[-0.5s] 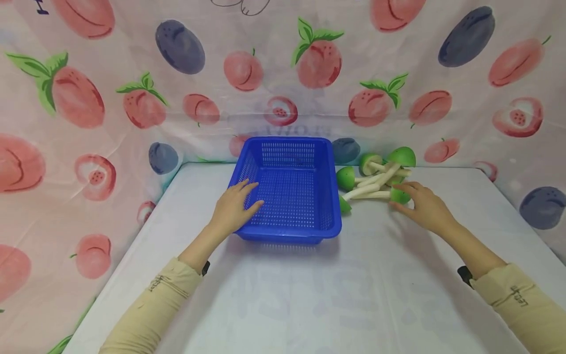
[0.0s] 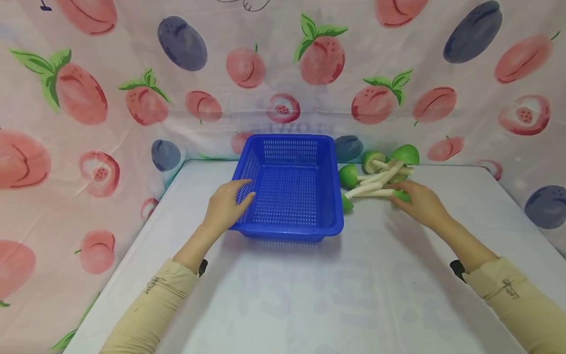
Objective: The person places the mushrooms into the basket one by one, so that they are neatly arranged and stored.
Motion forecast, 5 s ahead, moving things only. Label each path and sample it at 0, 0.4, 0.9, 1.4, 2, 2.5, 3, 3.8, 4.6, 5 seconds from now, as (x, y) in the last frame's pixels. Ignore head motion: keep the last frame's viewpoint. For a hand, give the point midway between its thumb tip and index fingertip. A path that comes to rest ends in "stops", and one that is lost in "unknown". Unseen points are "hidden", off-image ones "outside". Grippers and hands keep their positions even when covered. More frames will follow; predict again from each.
green-capped toy mushroom: (355, 193) (355, 193) (355, 193) (355, 193) (355, 193) (351, 194) (351, 194) (360, 192) (362, 173) (346, 160)
right hand: (390, 193) (378, 196) (369, 193) (358, 189) (356, 191) (356, 192) (356, 192) (367, 188) (370, 171) (356, 159)

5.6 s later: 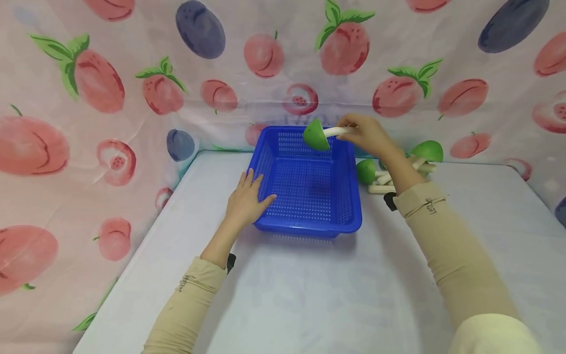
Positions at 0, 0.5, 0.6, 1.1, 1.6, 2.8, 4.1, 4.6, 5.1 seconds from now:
green-capped toy mushroom: (328, 133) (290, 127) (287, 127) (282, 131) (289, 144) (289, 155) stops
right hand: (338, 135) (302, 130) (297, 130) (292, 135) (298, 144) (297, 155) (303, 155) (303, 156) (301, 151)

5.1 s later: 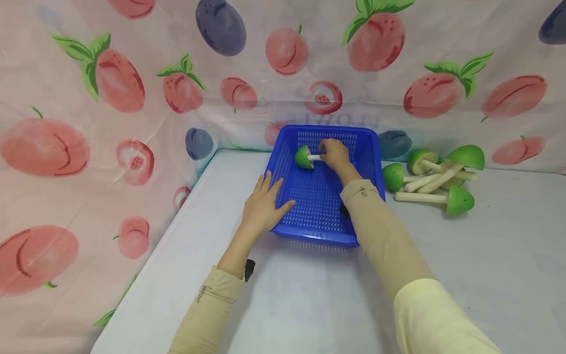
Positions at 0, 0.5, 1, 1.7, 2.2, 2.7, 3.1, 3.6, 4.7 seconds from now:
right hand: (322, 153) (320, 146) (313, 133) (290, 96) (326, 116) (381, 147) (417, 170) (465, 182) (476, 159)

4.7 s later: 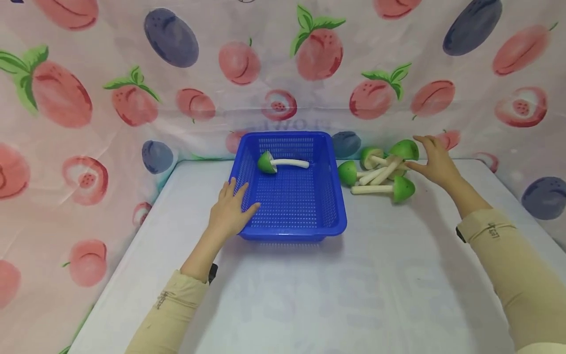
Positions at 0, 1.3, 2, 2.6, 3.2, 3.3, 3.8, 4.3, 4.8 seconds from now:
green-capped toy mushroom: (395, 161) (397, 164) (399, 161) (387, 158) (368, 154) (364, 152) (335, 159) (315, 163) (303, 166)
right hand: (410, 153) (403, 154) (412, 157) (395, 159) (375, 155) (370, 154) (342, 160) (324, 165) (309, 168)

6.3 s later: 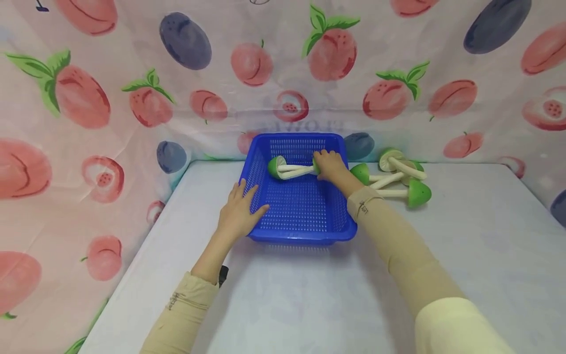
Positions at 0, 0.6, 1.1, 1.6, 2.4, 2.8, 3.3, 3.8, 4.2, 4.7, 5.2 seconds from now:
right hand: (318, 167) (313, 172) (316, 168) (319, 160) (316, 165) (314, 163) (313, 158) (318, 155) (347, 150) (377, 153) (405, 162)

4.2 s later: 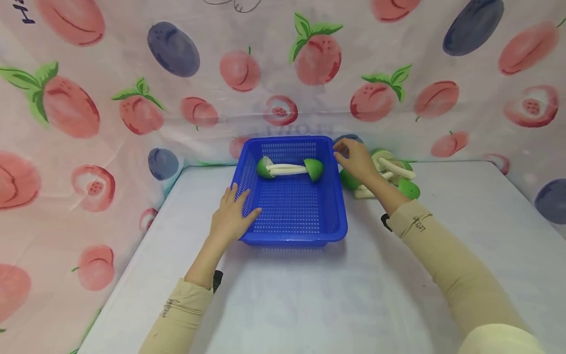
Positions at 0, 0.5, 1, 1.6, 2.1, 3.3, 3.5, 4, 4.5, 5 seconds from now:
green-capped toy mushroom: (389, 165) (389, 165) (389, 165) (388, 164) (388, 164) (390, 146) (390, 141) (378, 130) (362, 120) (335, 108)
right hand: (336, 152) (365, 154) (393, 162) (402, 171) (402, 171) (405, 157) (405, 151) (388, 145) (373, 137) (342, 126)

